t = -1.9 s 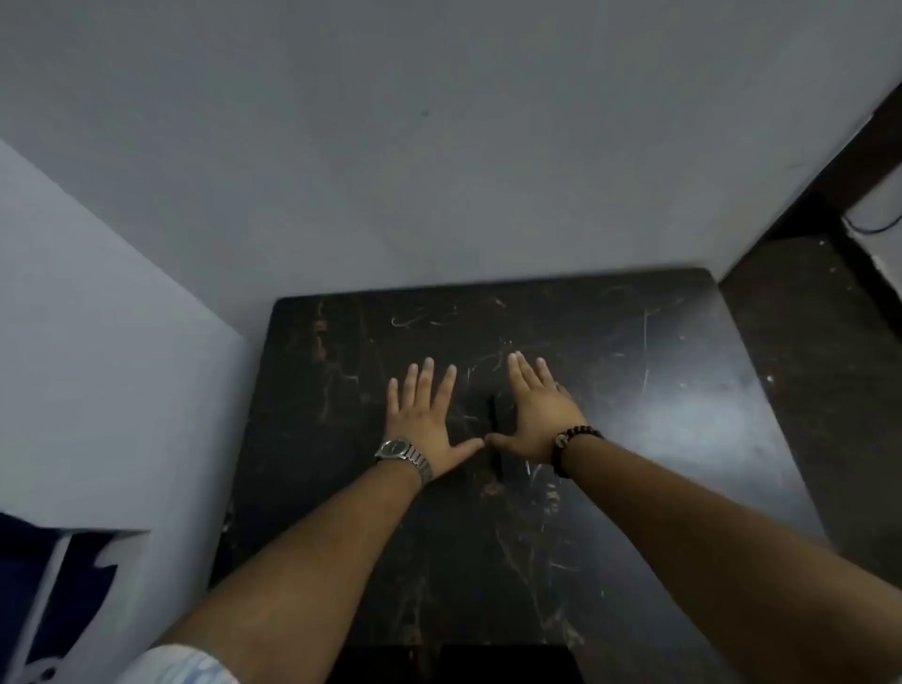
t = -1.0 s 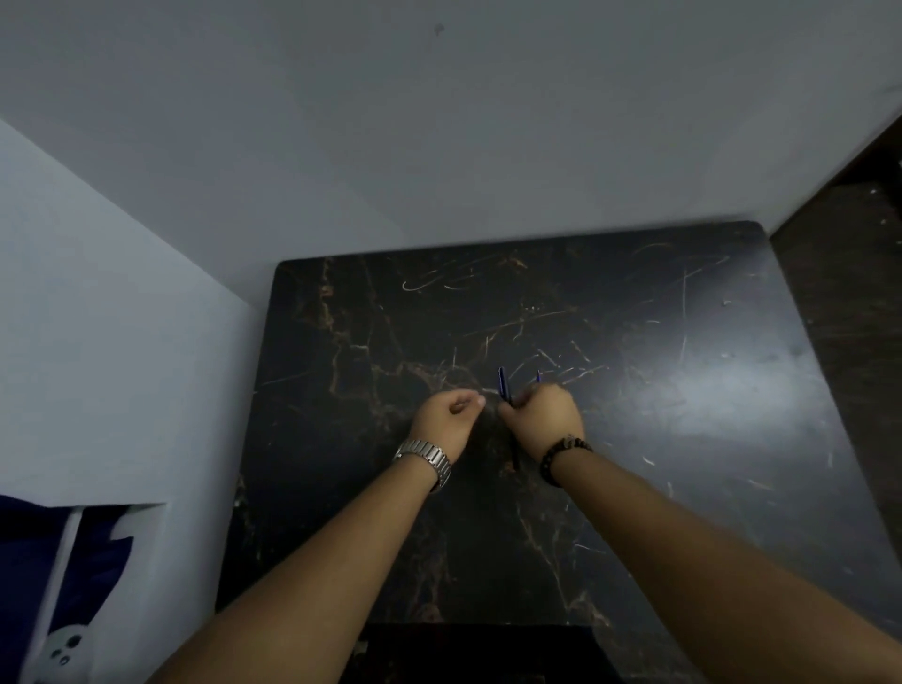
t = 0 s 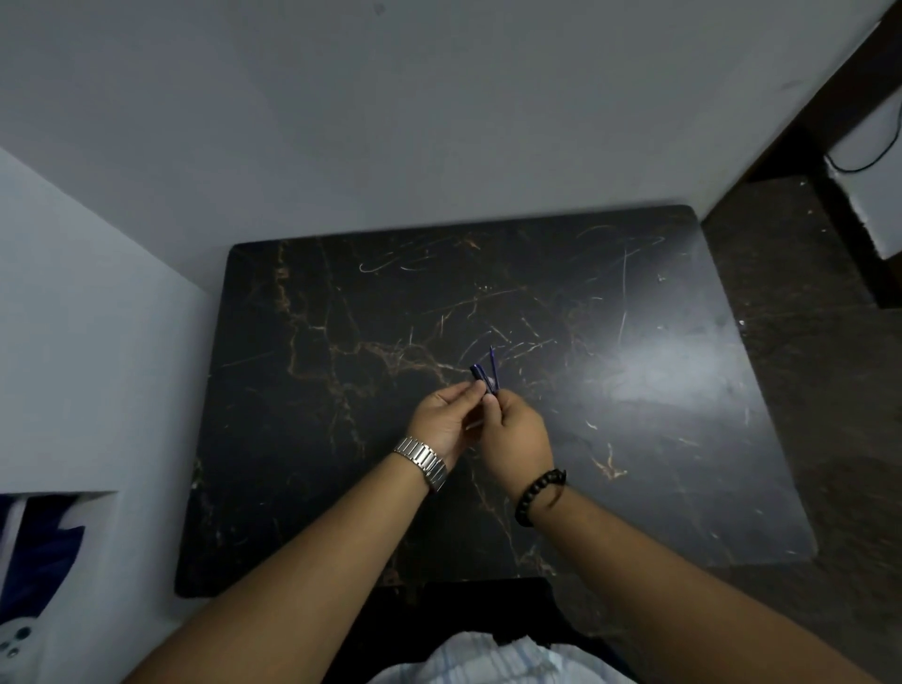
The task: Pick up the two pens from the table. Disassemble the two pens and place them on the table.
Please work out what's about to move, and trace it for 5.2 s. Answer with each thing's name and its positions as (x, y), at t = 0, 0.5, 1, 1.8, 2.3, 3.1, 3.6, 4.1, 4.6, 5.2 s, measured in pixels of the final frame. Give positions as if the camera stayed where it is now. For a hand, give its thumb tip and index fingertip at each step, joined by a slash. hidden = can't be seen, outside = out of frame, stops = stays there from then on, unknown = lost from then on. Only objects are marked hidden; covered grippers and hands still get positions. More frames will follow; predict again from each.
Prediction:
black pen barrel: (481, 428) (482, 404) (490, 431) (476, 423) (468, 425) (460, 432) (462, 425) (468, 417) stops
black and blue pen cap: (479, 378) (459, 354) (427, 380) stops
blue-tipped pen grip section: hidden hidden (481, 392) (470, 376) (456, 373) (450, 380) (453, 372) (461, 365) (463, 363) (455, 350)
left hand: (484, 390)/(493, 388) (462, 361)/(469, 357) (433, 381)/(426, 383) (440, 370)/(454, 371) (453, 382)/(466, 373) (464, 382)/(450, 378) (462, 381)/(453, 367) (465, 372)/(457, 360) (467, 369)/(461, 357) (462, 360)/(451, 354)
right hand: (487, 393)/(477, 410) (494, 420)/(479, 433) (493, 441)/(480, 444) (478, 424)/(464, 422) (468, 423)/(456, 425) (456, 433)/(458, 429) (457, 424)/(458, 420) (461, 417)/(464, 411) stops

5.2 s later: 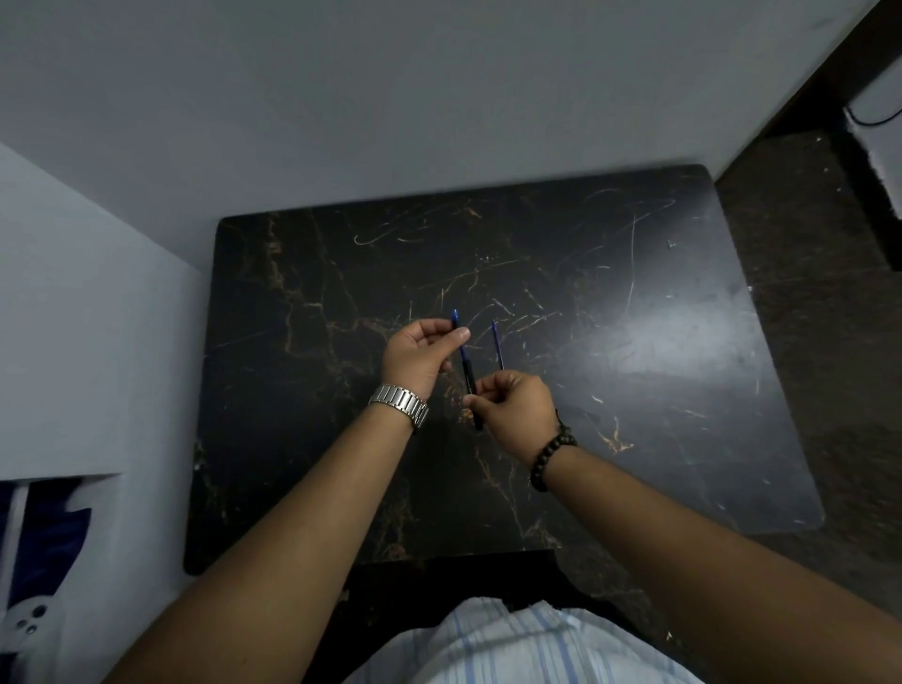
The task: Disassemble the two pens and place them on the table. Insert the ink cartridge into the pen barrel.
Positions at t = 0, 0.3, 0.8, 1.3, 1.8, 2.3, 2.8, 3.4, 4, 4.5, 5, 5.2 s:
black pen barrel: (472, 394) (467, 403) (466, 409) (472, 414) (476, 412) (472, 419) (472, 417) (480, 412) (470, 401) (454, 404) (457, 411) (454, 412)
blue-tipped pen grip section: (457, 326) (421, 293) (424, 365) (425, 390) (425, 391) (425, 392) (425, 392) (425, 392) hidden hidden hidden hidden
blue ink cartridge: (464, 354) (449, 357) (451, 366) (457, 367) (463, 361) (423, 332) (402, 372) (408, 375) (402, 359) stops
blue ink cartridge: (498, 348) (498, 348) (498, 348) (498, 348) (498, 348) (498, 348) (498, 348) (498, 348) (498, 348) (498, 348) (492, 334) (479, 341)
left hand: (464, 336)/(452, 330) (428, 306)/(420, 300) (430, 369)/(424, 369) (438, 393)/(425, 395) (470, 375)/(473, 375) (413, 319)/(422, 313) (407, 356)/(404, 358) (413, 354)/(405, 358) (473, 399)/(468, 383) (455, 389)/(451, 380) (459, 394)/(454, 387) (458, 396)/(452, 389)
right hand: (466, 398)/(471, 392) (461, 414)/(469, 405) (461, 422)/(466, 414) (467, 425)/(473, 418) (470, 421)/(472, 415) (468, 437)/(474, 431) (467, 435)/(474, 431) (475, 429)/(482, 427) (467, 412)/(470, 413) (489, 388)/(493, 376) (501, 353)/(510, 354) (497, 352)/(504, 357)

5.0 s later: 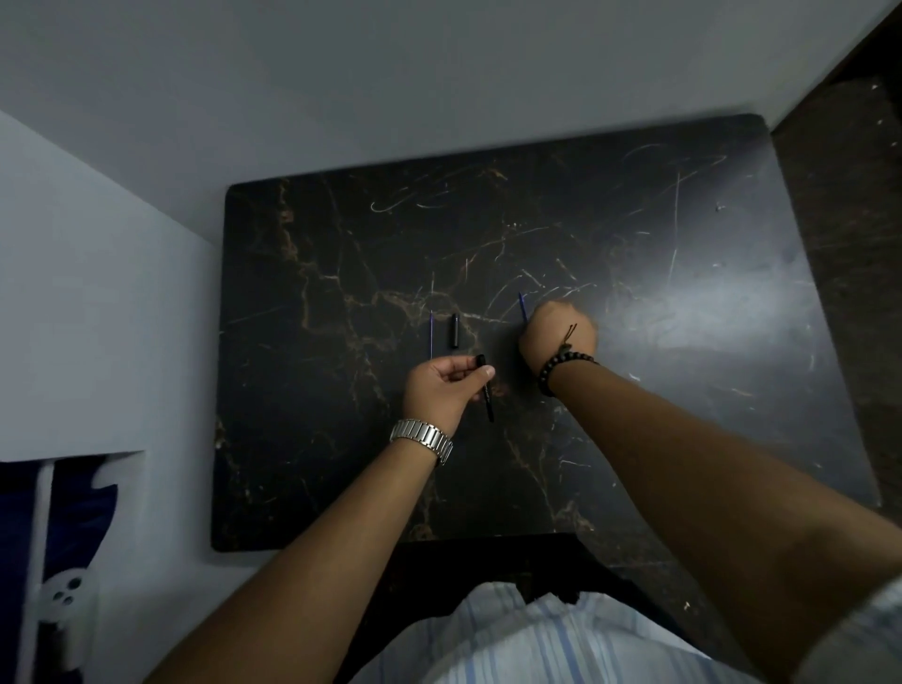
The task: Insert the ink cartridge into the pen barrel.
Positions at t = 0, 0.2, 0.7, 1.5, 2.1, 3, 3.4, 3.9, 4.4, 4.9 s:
black pen barrel: (486, 391) (483, 392) (488, 386) (480, 387) (435, 398) (438, 394) (462, 374) (466, 374) stops
blue-tipped pen grip section: hidden hidden hidden hidden hidden hidden (496, 304) (495, 305) (494, 306) (481, 338)
blue ink cartridge: (524, 309) (509, 316) (534, 302) (489, 339) (428, 355) (430, 352) (468, 342) (475, 343) (476, 345) hidden
left hand: (489, 373)/(484, 365) (487, 375)/(481, 368) (497, 370)/(494, 358) (493, 373)/(487, 361) (439, 384)/(429, 372) (444, 381)/(435, 371) (467, 376)/(462, 363) (472, 378)/(465, 365) stops
right hand: (530, 328)/(540, 329) (526, 327)/(533, 333) (526, 320)/(528, 314) (501, 350)/(493, 347) (467, 378)/(447, 360) (463, 351)/(474, 357) (490, 313)/(489, 302) (493, 315)/(490, 305) (491, 319)/(488, 309) (483, 349)/(479, 344)

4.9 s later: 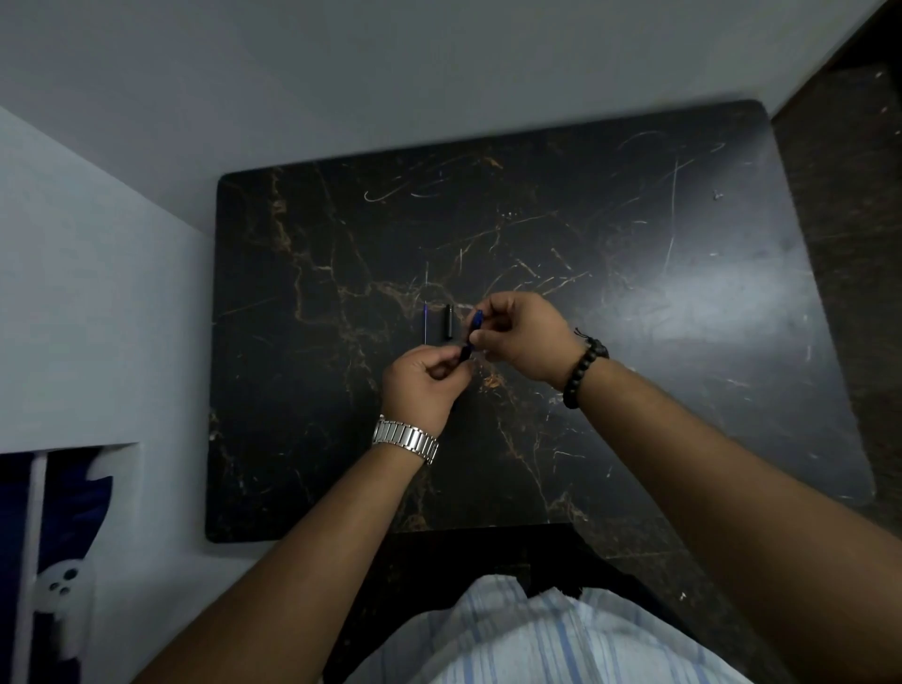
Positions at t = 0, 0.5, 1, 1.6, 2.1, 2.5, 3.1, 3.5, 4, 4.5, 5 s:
black pen barrel: (462, 364) (475, 382) (482, 383) (495, 388) (508, 394) (498, 385) (504, 383) (503, 386) (502, 392) (499, 393) (452, 401)
blue-tipped pen grip section: (474, 329) (479, 328) (485, 320) (498, 325) (506, 330) (499, 322) (503, 318) (500, 321) (500, 328) (500, 331) (447, 348)
left hand: (468, 365)/(461, 349) (486, 360)/(483, 346) (491, 353)/(489, 338) (501, 359)/(502, 348) (511, 367)/(511, 354) (503, 361)/(505, 349) (507, 357)/(510, 345) (504, 357)/(515, 347) (504, 367)/(504, 353) (502, 367)/(502, 353) (455, 381)/(459, 372)
right hand: (476, 339)/(471, 334) (475, 337)/(485, 335) (486, 328)/(489, 329) (486, 335)/(488, 319) (490, 335)/(499, 318) (508, 333)/(492, 318) (505, 331)/(496, 316) (507, 326)/(487, 315) (506, 338)/(487, 324) (501, 340)/(494, 327) (481, 320)/(467, 311)

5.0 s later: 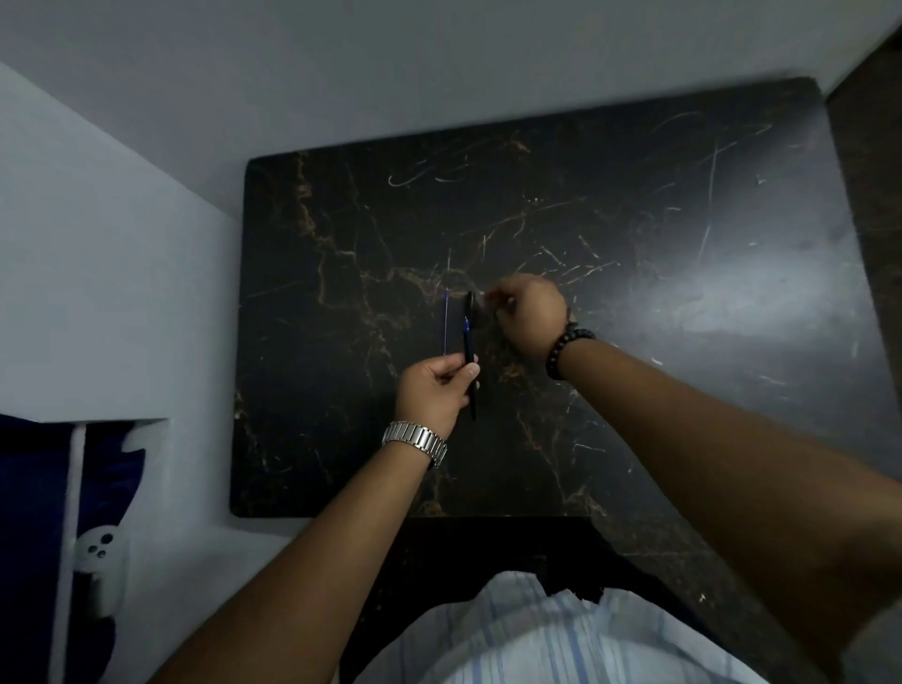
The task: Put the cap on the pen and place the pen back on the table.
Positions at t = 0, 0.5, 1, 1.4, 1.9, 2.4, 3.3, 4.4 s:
black pen barrel: (471, 389) (467, 390) (487, 368) (497, 372) (500, 380) (520, 372) (527, 363) (543, 322)
black and blue pen cap: (469, 303) (491, 292) (516, 280) (523, 284) (513, 312) (522, 297) (532, 301) (540, 273)
blue-tipped pen grip section: (468, 336) (460, 337) (492, 313) (507, 320) hidden hidden hidden hidden
blue ink cartridge: (445, 327) (445, 327) (445, 327) (445, 327) (445, 327) (445, 327) (455, 314) (516, 302)
left hand: (475, 369)/(479, 360) (468, 370)/(469, 358) (489, 349)/(499, 334) (500, 356)/(508, 337) (507, 359)/(506, 347) (526, 344)/(523, 336) (460, 327)/(444, 333) (519, 311)/(511, 311)
right hand: (503, 308)/(489, 299) (471, 298)/(470, 284) (526, 261)/(526, 264) (528, 262)/(532, 262) (509, 299)/(514, 296) (518, 318)/(520, 294) (523, 327)/(527, 317) (529, 295)/(545, 293)

